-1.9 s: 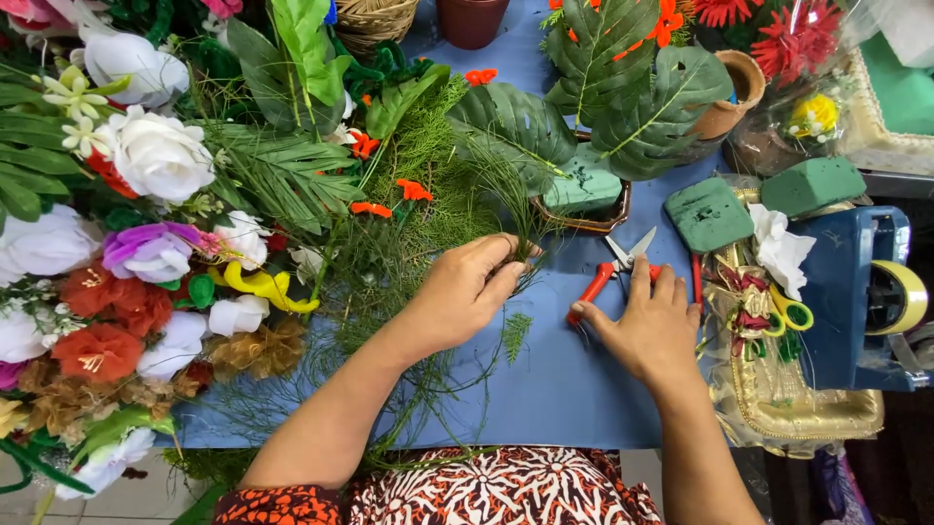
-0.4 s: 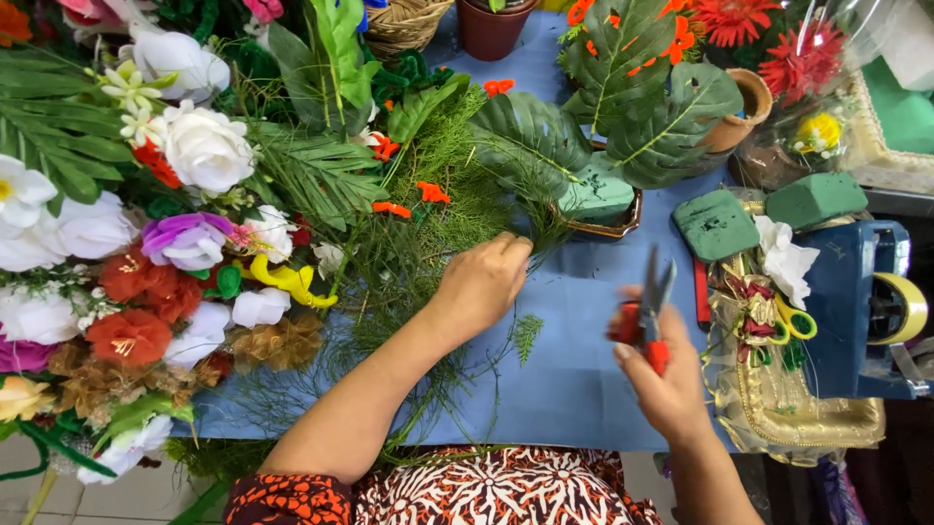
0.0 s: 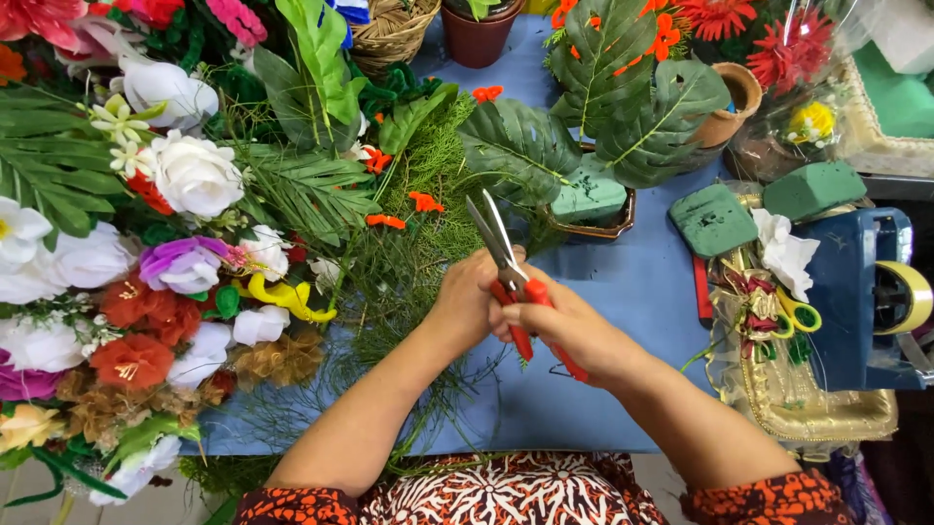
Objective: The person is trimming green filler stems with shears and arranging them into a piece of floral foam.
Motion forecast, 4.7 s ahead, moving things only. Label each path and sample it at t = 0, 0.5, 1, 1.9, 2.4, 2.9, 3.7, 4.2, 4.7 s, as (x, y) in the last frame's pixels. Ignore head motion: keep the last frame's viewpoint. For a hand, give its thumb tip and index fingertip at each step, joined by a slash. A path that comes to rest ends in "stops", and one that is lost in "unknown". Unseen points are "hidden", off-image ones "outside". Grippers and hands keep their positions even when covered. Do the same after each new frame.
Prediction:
red-handled pruning shears: (515, 283) (510, 222) (513, 275) (596, 288) (667, 248) stops
wispy green filler sprig: (521, 224) (515, 219) (508, 214) (450, 166) (456, 188) (553, 200) (536, 214) (529, 218) (532, 227)
left hand: (521, 291)/(520, 270) (513, 293)/(503, 288) (510, 250)/(509, 238) (455, 198)/(471, 189) (483, 219)/(498, 212) (447, 246)/(458, 235) (505, 223)/(511, 203) (527, 254)/(528, 246) (532, 238)/(525, 250)
right hand: (499, 309)/(484, 291) (497, 251)/(482, 238) (499, 349)/(481, 322) (584, 328)/(590, 273) (561, 283)/(564, 245) (546, 245)/(530, 246) (532, 266)/(523, 266) (571, 265)/(545, 234) (535, 257)/(542, 256)

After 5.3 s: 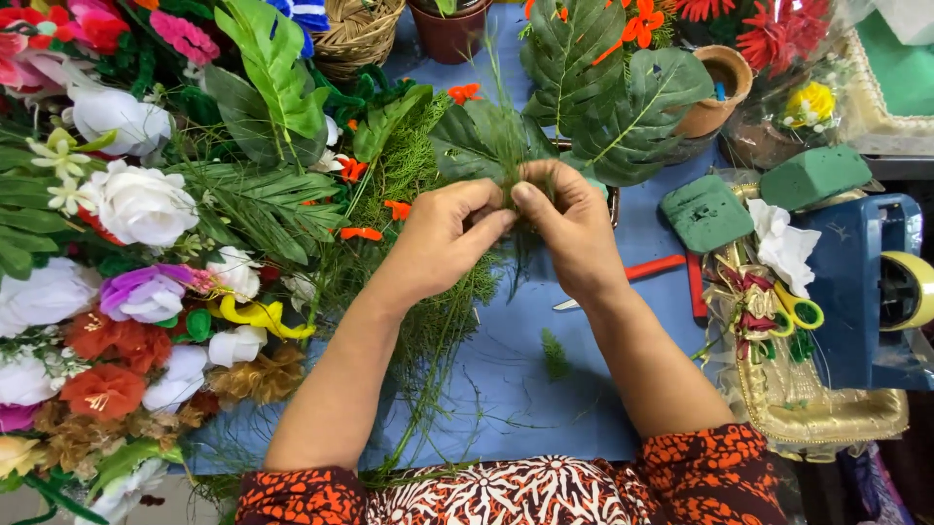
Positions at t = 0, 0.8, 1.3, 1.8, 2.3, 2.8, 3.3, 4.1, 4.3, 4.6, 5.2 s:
wispy green filler sprig: (511, 175) (490, 165) (477, 172) (521, 172) (513, 170) (493, 166) (493, 165) (527, 183) (539, 159) (571, 155) (541, 182)
brown pot with floral foam and monstera leaves: (595, 190) (595, 190) (595, 190) (595, 190) (595, 190) (595, 190) (563, 192) stops
left hand: (508, 214)/(505, 222) (477, 171)/(483, 181) (449, 153)/(452, 157) (496, 192)/(500, 191) (476, 170)/(485, 174) (458, 166)/(473, 158) (469, 177)/(491, 152) (533, 212)/(532, 187) (516, 191)/(518, 172) (556, 255)/(550, 240) (536, 225)/(539, 238)
right hand: (517, 184)/(516, 178) (490, 198)/(499, 211) (536, 162)/(543, 170) (525, 173)/(529, 185) (558, 160)/(562, 168) (625, 184)/(645, 206) (597, 189)/(621, 213) (521, 163)/(522, 151) (561, 125)/(571, 120) (595, 108)/(613, 98) (537, 167)/(540, 150)

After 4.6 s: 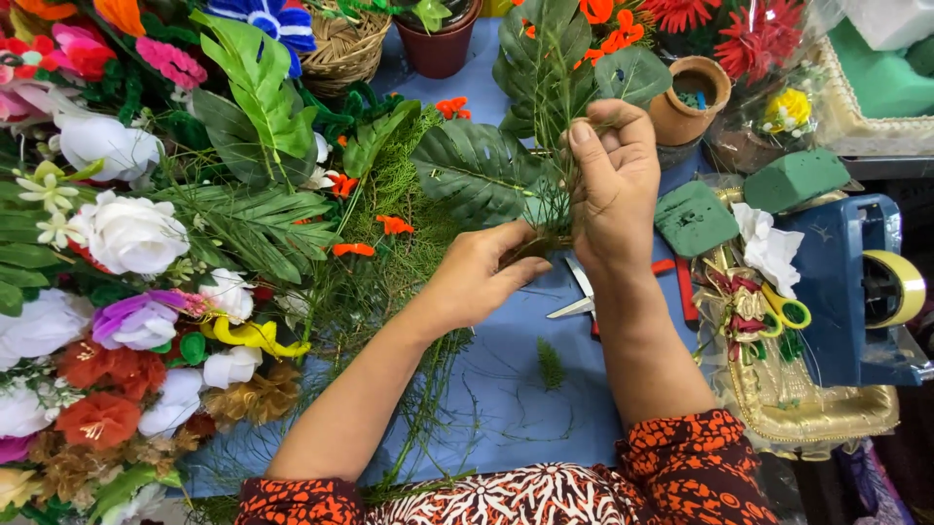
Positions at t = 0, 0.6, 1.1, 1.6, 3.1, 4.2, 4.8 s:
wispy green filler sprig: (559, 168) (531, 194) (537, 193) (546, 187) (518, 180) (532, 184) (532, 178)
left hand: (548, 265)/(541, 250) (527, 236)/(531, 249) (522, 242)/(527, 247) (519, 245)/(523, 247) (514, 226)/(511, 232) (515, 245)/(520, 235) (524, 246)/(526, 239)
right hand: (580, 122)/(597, 112) (526, 180)/(528, 164) (542, 157)/(529, 152) (575, 128)/(557, 121) (504, 186)/(507, 185) (526, 164)/(529, 143) (521, 176)/(525, 136)

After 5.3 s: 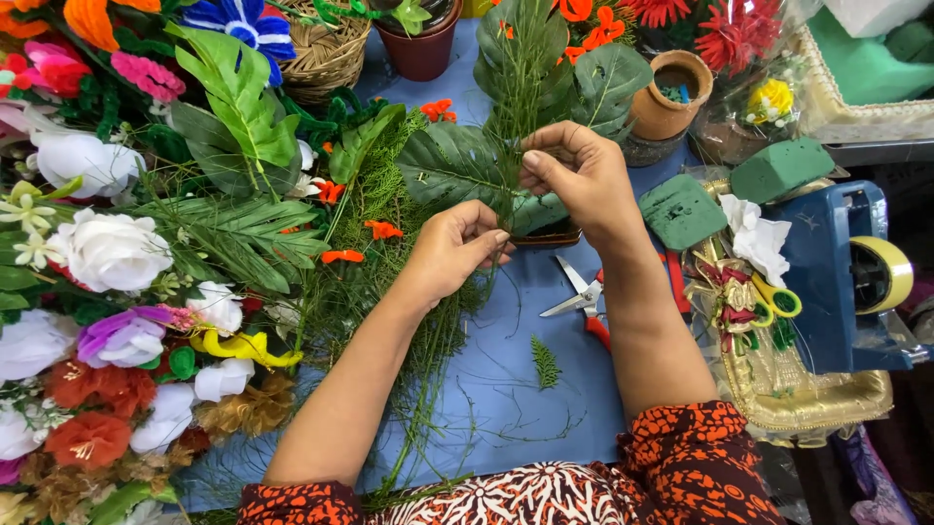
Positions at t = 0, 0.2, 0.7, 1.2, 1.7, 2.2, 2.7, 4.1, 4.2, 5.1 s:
wispy green filler sprig: (509, 168) (509, 169) (518, 169) (493, 160) (478, 161) (465, 165) (449, 160) (459, 162) (463, 161) (498, 172)
left hand: (504, 235)/(505, 233) (502, 230)/(505, 226) (506, 232)/(510, 227) (490, 209)/(486, 209) (492, 204)/(493, 201) (477, 193)/(480, 191) (460, 188)/(458, 189) (472, 189)/(471, 186) (468, 186)/(467, 181) (496, 210)/(488, 201)
right hand: (525, 155)/(525, 148) (535, 146)/(532, 146) (551, 129)/(554, 126) (593, 112)/(597, 114) (528, 189)/(528, 142) (508, 169)/(512, 162) (565, 129)/(569, 125) (515, 152)/(517, 148) (534, 140)/(535, 137) (499, 170)/(502, 159)

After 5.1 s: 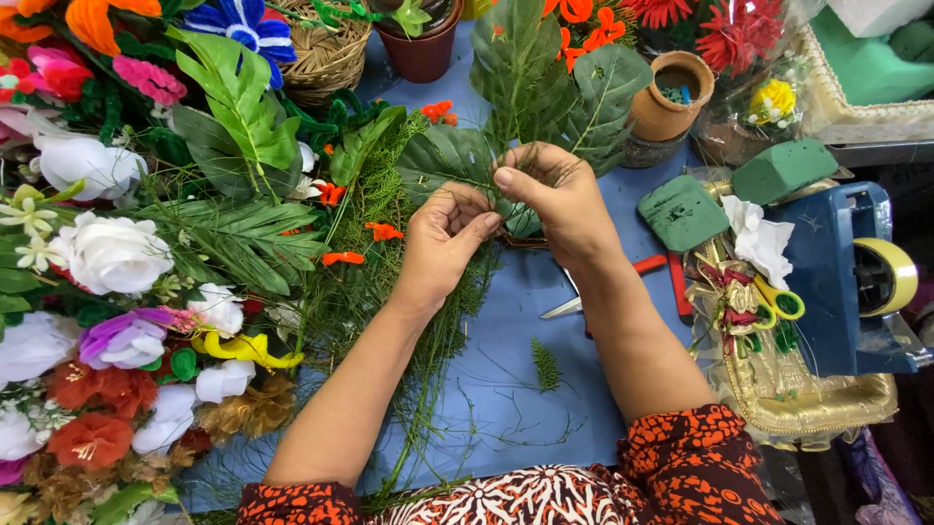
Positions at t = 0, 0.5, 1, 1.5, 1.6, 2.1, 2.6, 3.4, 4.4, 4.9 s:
wispy green filler sprig: (496, 175) (473, 165) (434, 153) (444, 165) (449, 165) (484, 161) (460, 157) (438, 163) (511, 125) (449, 157)
left hand: (495, 213)/(487, 203) (469, 191)/(457, 181) (447, 181)/(435, 165) (453, 184)/(446, 178) (444, 179)/(439, 171) (422, 172)/(416, 166) (387, 166)/(400, 127) (424, 169)/(421, 161) (364, 147)/(364, 146) (416, 180)/(375, 109)
right hand: (497, 173)/(501, 162) (540, 138)/(544, 135) (575, 117)/(567, 127) (459, 213)/(464, 213) (462, 207)/(470, 205) (500, 165)/(503, 171) (469, 202)/(475, 206) (462, 205)/(466, 210) (544, 139)/(544, 147) (469, 209)/(473, 214)

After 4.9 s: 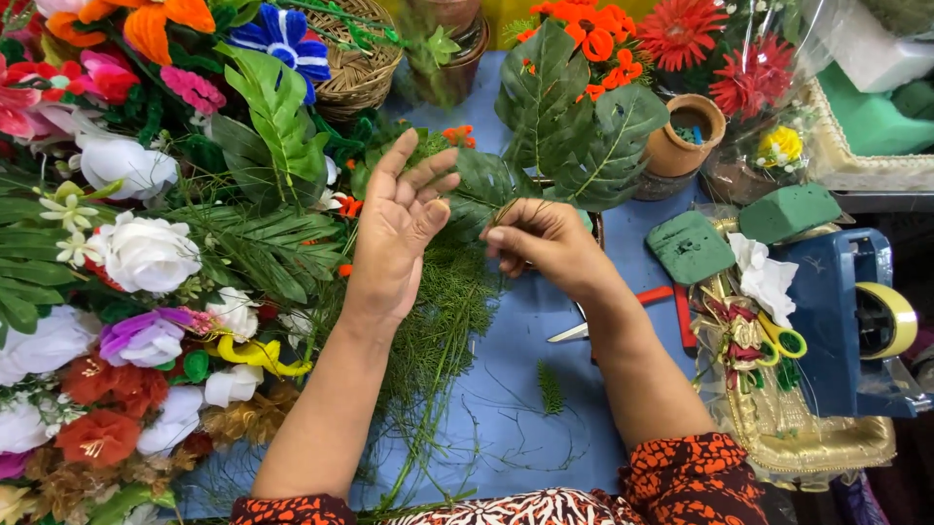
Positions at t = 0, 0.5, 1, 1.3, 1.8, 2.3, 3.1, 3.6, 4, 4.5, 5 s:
wispy green filler sprig: (474, 182) (446, 182) (457, 184) (459, 180) (463, 181) (462, 182) (458, 185) (473, 182) (443, 193) (458, 192) (480, 188)
left hand: (447, 204)/(410, 133) (445, 189)/(441, 178) (458, 195)/(454, 183) (459, 197)/(457, 185) (461, 199)/(460, 184) (461, 199)/(460, 183) (455, 192)/(453, 190) (439, 189)/(431, 176) (445, 190)/(435, 187) (453, 192)/(449, 195) (409, 175)/(405, 176)
right hand: (490, 233)/(493, 238) (467, 252)/(464, 246) (471, 246)/(465, 245) (473, 243)/(465, 243) (473, 242)/(466, 241) (473, 242)/(466, 241) (469, 237)/(461, 242) (481, 222)/(478, 228) (457, 250)/(449, 248) (474, 227)/(462, 231) (499, 205)/(488, 214)

